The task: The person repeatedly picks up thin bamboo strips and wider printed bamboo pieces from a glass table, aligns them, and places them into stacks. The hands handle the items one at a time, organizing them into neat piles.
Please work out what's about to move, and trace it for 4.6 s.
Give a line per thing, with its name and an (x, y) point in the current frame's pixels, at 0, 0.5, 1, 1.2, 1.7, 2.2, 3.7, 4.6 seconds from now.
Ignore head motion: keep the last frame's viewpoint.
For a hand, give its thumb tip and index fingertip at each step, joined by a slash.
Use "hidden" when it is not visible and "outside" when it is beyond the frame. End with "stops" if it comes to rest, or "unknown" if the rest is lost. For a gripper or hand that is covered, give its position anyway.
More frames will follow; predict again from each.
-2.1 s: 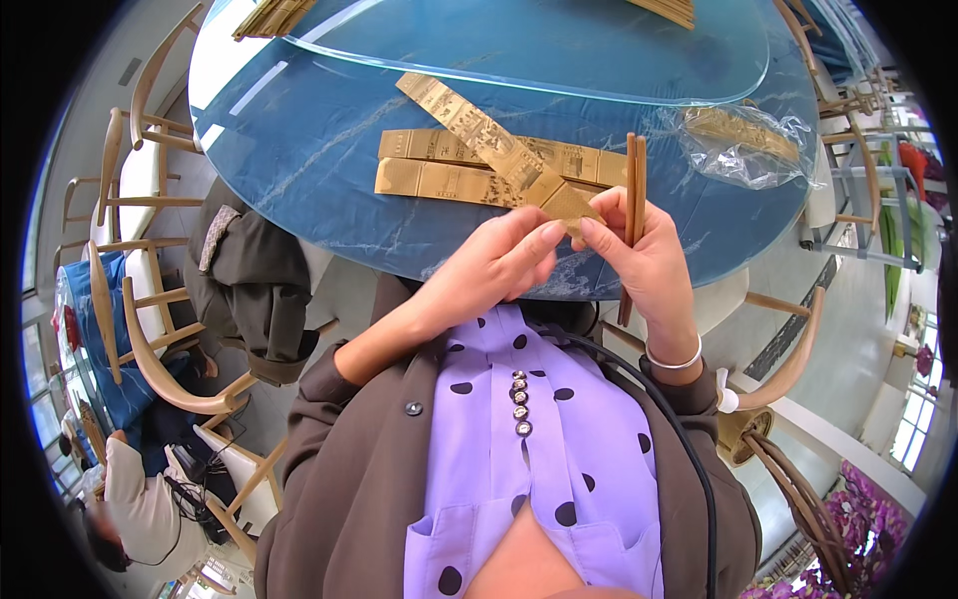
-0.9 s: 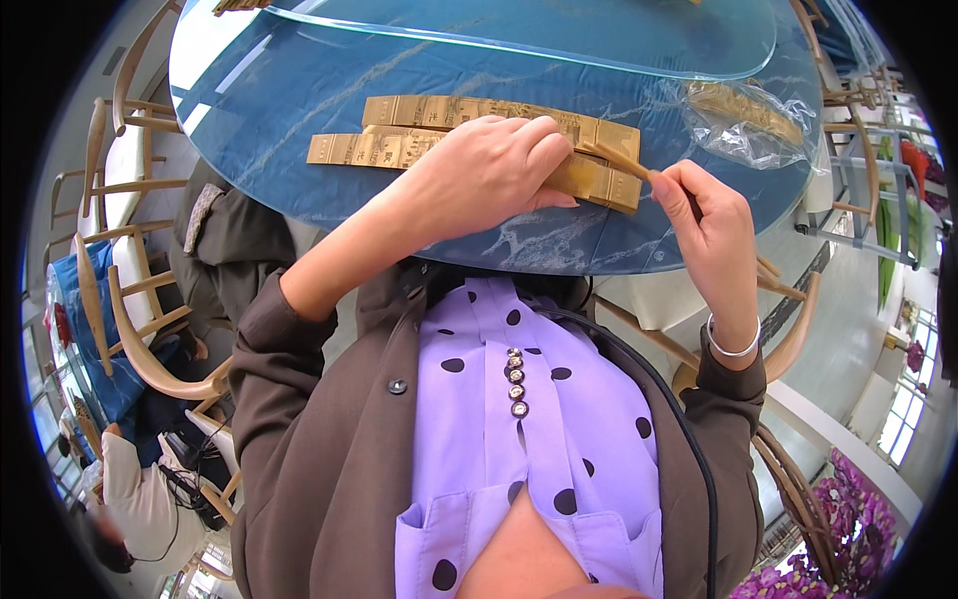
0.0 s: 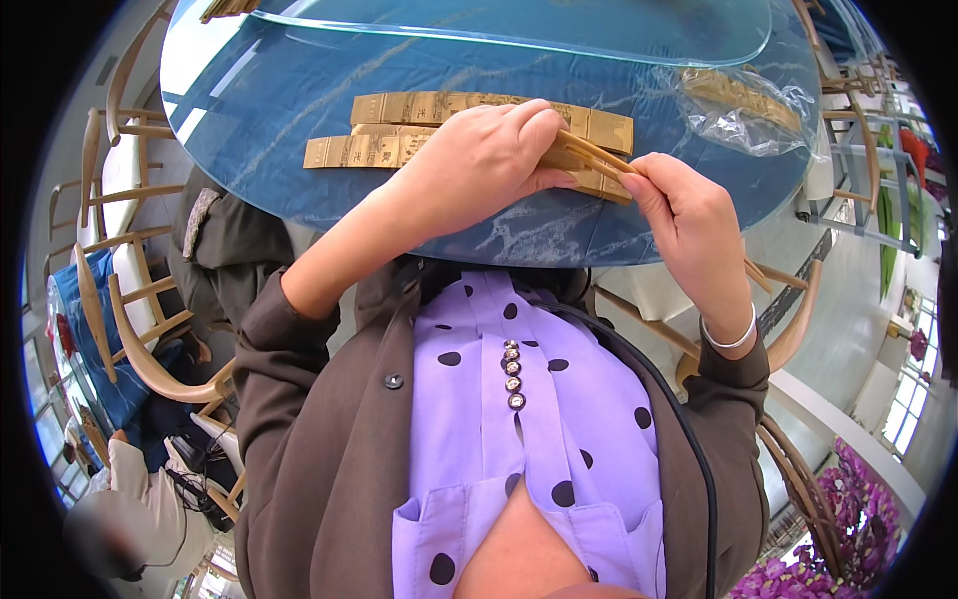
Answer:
gold printed paper chopstick sleeve: (416, 148) (403, 148) (393, 155) (386, 157) (390, 155) (416, 147) outside outside
pair of wooden chopsticks: (659, 187) (667, 191) (672, 182) (668, 177) (683, 188) (676, 196) (543, 125) (558, 138)
left hand: (565, 184)/(546, 136) (564, 174)/(543, 130) (563, 165)/(537, 118) (560, 161)/(532, 118) (559, 171)/(532, 123) (571, 198)/(558, 147) (416, 3)/(469, 16) (472, 46)/(488, 85)
right hand: (623, 177)/(634, 176) (629, 171)/(661, 188) (637, 162)/(663, 166) (639, 168)/(660, 160) (644, 173)/(665, 169) (613, 174)/(627, 170) (596, 216)/(605, 195) (584, 218)/(595, 188)

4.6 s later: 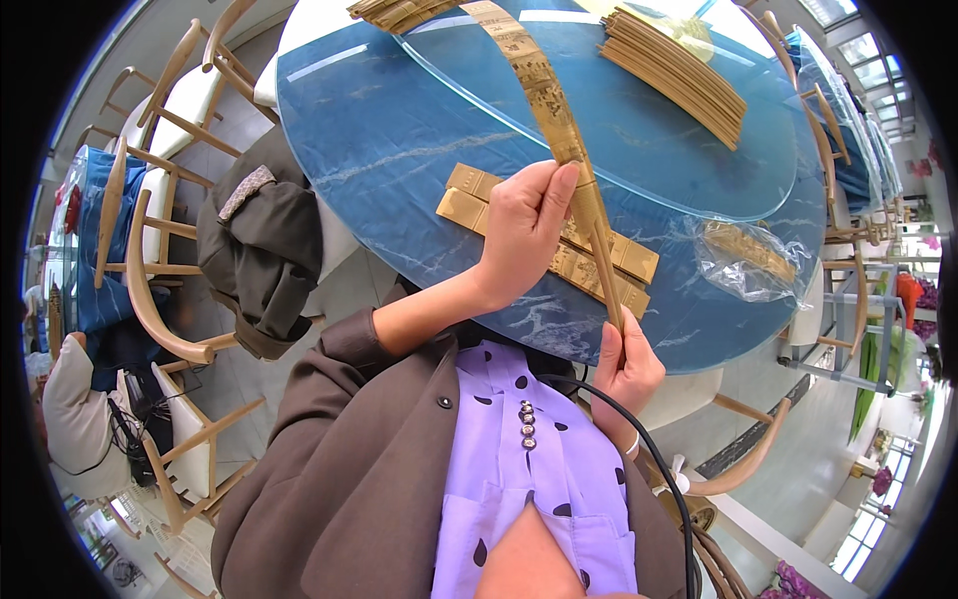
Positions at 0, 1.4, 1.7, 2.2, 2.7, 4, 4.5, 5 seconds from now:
gold printed paper chopstick sleeve: (545, 97) (568, 127) (582, 145) (592, 161) (606, 171) (596, 144) (601, 127) (516, 22)
pair of wooden chopsticks: (602, 255) (578, 279) hidden hidden hidden hidden hidden hidden
left hand: (574, 167)/(569, 199) (576, 193)/(585, 220) (585, 205)/(589, 232) (584, 210)/(586, 240) (593, 203)/(595, 233) (580, 201)/(576, 226) (581, 191)/(579, 216) (482, 44)/(475, 56)
right hand: (602, 322)/(617, 301) (565, 314)/(576, 294) (559, 322)/(574, 295) (560, 330)/(567, 315) (561, 313)/(575, 296) (556, 290)/(570, 278) (551, 275)/(563, 268) (564, 263)/(576, 253)

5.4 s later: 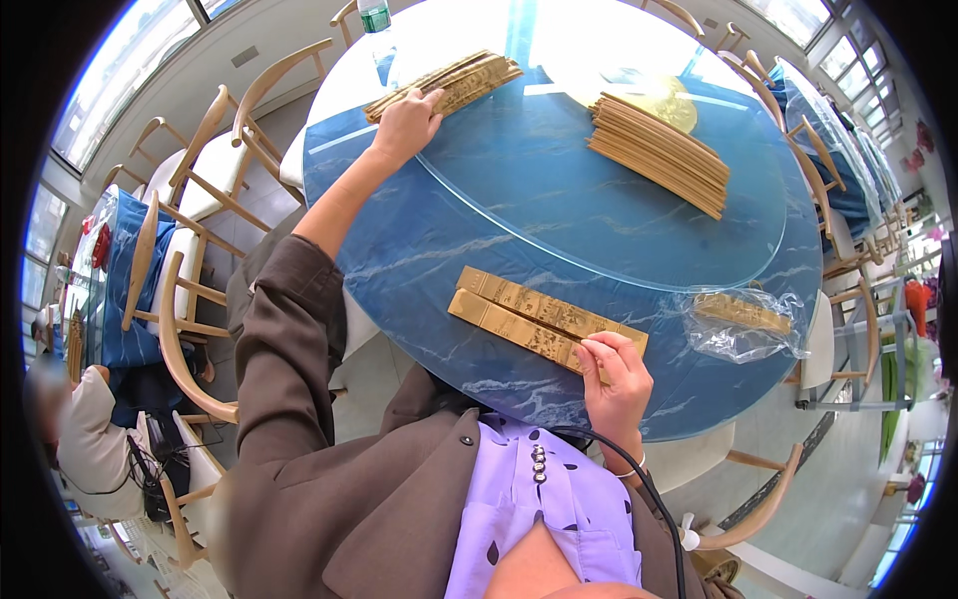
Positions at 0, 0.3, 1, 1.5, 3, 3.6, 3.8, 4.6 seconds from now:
gold printed paper chopstick sleeve: (454, 93) (457, 91) (459, 93) (444, 137) stops
pair of wooden chopsticks: hidden hidden hidden (638, 188) (686, 331) (661, 341) (663, 341) (677, 341)
left hand: (443, 115)/(435, 93) (442, 119)/(439, 97) (452, 118)/(450, 86) (482, 308)/(487, 281) (607, 345)/(615, 324) (609, 343)/(617, 321) stops
right hand: (580, 349)/(588, 344) (589, 345)/(597, 341) (649, 180)/(652, 177) (641, 194)/(652, 191) (666, 332)/(668, 338) (632, 354)/(640, 335) (633, 354)/(643, 334) (649, 345)/(646, 341)

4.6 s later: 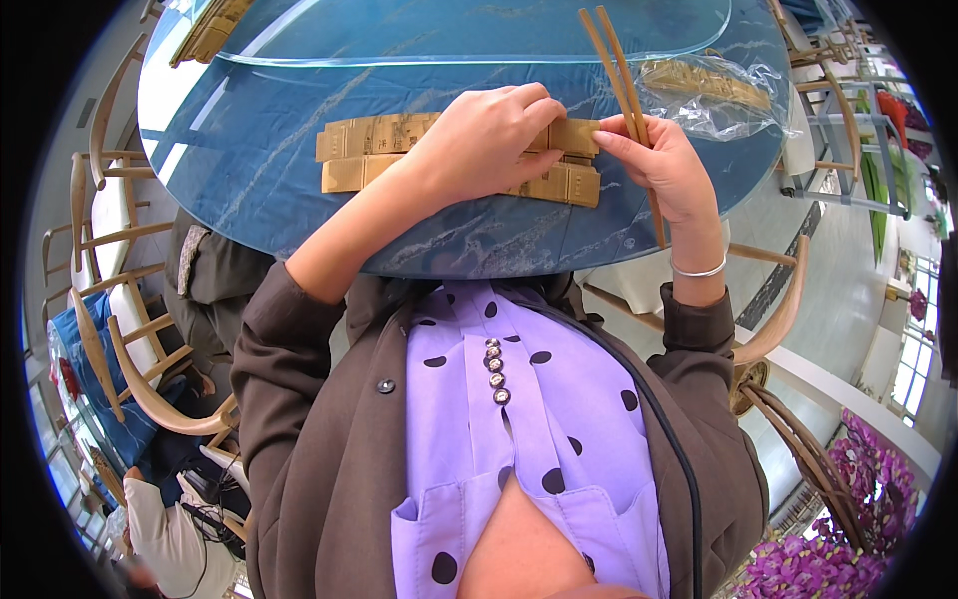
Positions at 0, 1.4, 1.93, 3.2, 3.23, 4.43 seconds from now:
gold printed paper chopstick sleeve: (431, 133) (436, 133) (436, 130) (414, 105) (415, 104) (448, 71)
pair of wooden chopsticks: (635, 123) (618, 127) (624, 132) (683, 159) (683, 159) (616, 156)
left hand: (551, 149)/(554, 116) (561, 186)/(552, 140) (562, 170)/(549, 130) (536, 128)/(530, 84) (536, 129)/(530, 84) (456, 133)/(462, 143)
right hand: (599, 135)/(594, 132) (575, 160)/(580, 153) (575, 150)/(585, 155) (676, 154)/(677, 159) (677, 156)/(679, 161) (603, 163)/(600, 158)

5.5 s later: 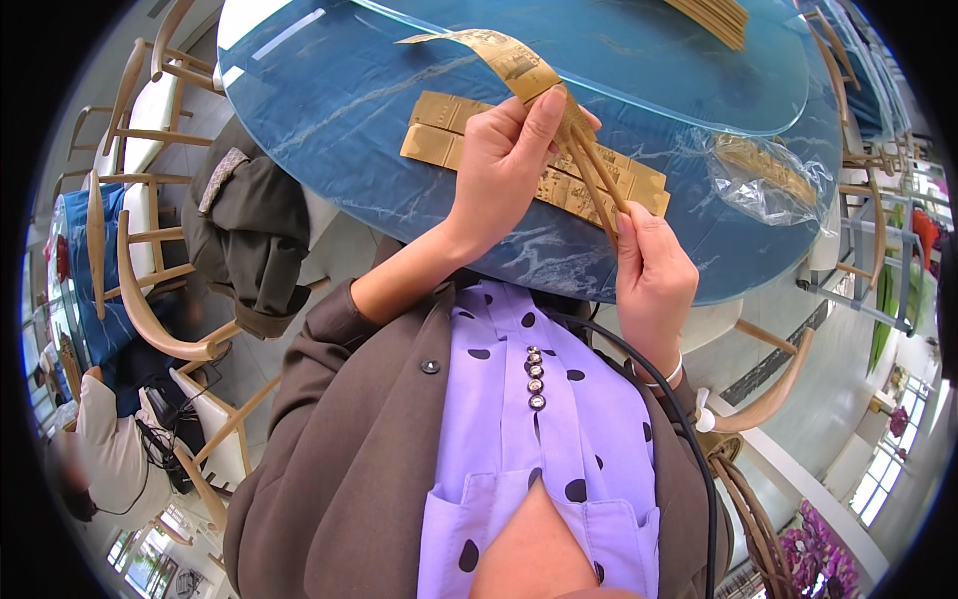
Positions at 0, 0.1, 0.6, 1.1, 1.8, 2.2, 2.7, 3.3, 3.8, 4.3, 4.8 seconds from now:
gold printed paper chopstick sleeve: (509, 57) (515, 58) outside (482, 9) (502, 51) (470, 29) (518, 52) (512, 25) (557, 40) (573, 46) (584, 68)
pair of wooden chopsticks: (603, 195) (603, 193) (592, 147) (595, 176) (588, 193) (573, 181) (594, 226) (553, 205) hidden hidden hidden
left hand: (560, 98)/(587, 129) (566, 100)/(591, 133) outside/(553, 3) (509, 30)/(571, 58) (542, 86)/(584, 126) (500, 50)/(548, 93) (549, 95)/(586, 138) (526, 59)/(558, 109) (560, 86)/(578, 138) (579, 93)/(579, 138) (586, 100)/(582, 146)
right hand: (616, 217)/(622, 204) (612, 214)/(620, 198) (618, 254)/(639, 216) (627, 288)/(641, 249) (609, 275)/(621, 230) (594, 258)/(605, 217) (571, 223)/(595, 202) (548, 244)/(561, 224) (547, 215)/(568, 197) (558, 217)/(573, 197) (559, 221)/(574, 202)

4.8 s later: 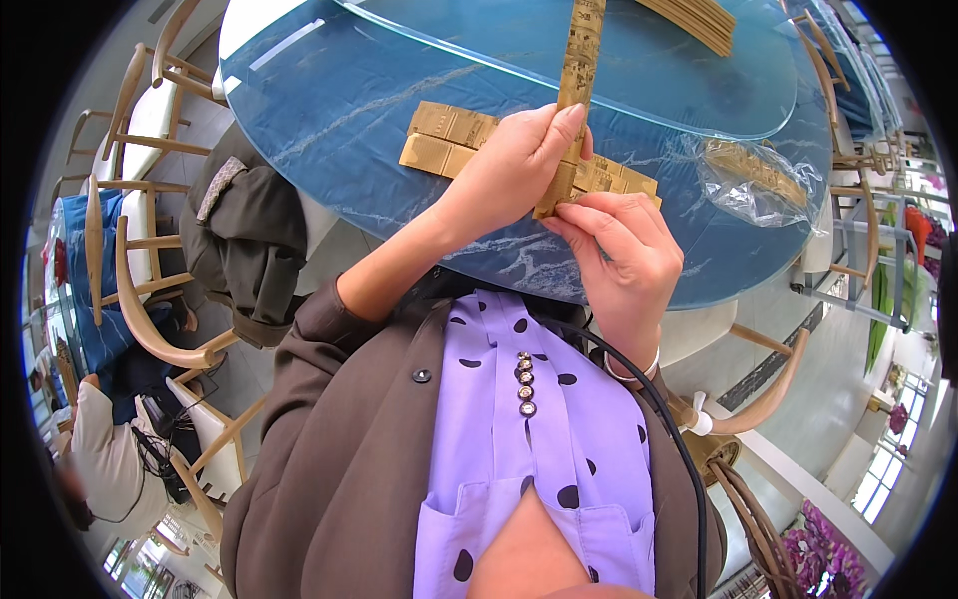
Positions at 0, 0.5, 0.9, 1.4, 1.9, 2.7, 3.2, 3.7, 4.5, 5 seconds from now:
gold printed paper chopstick sleeve: (576, 78) (579, 62) (573, 69) (561, 73) outside outside outside outside stops
pair of wooden chopsticks: hidden hidden hidden hidden hidden hidden hidden (641, 10) (654, 13) (784, 203)
left hand: (579, 108)/(574, 154) (575, 108)/(574, 157) (565, 117)/(572, 163) (553, 118)/(560, 164) (469, 42)/(457, 57) outside outside (427, 143)/(431, 123) (540, 177)/(535, 164) (619, 201)/(628, 179)
right hand: (554, 226)/(568, 207) (552, 220)/(565, 205) (545, 225)/(557, 208) (534, 215)/(544, 208) (550, 195)/(561, 185) (657, 71)/(663, 68) (644, 10)/(651, 3) (646, 14)/(652, 16) outside (810, 220)/(749, 197)

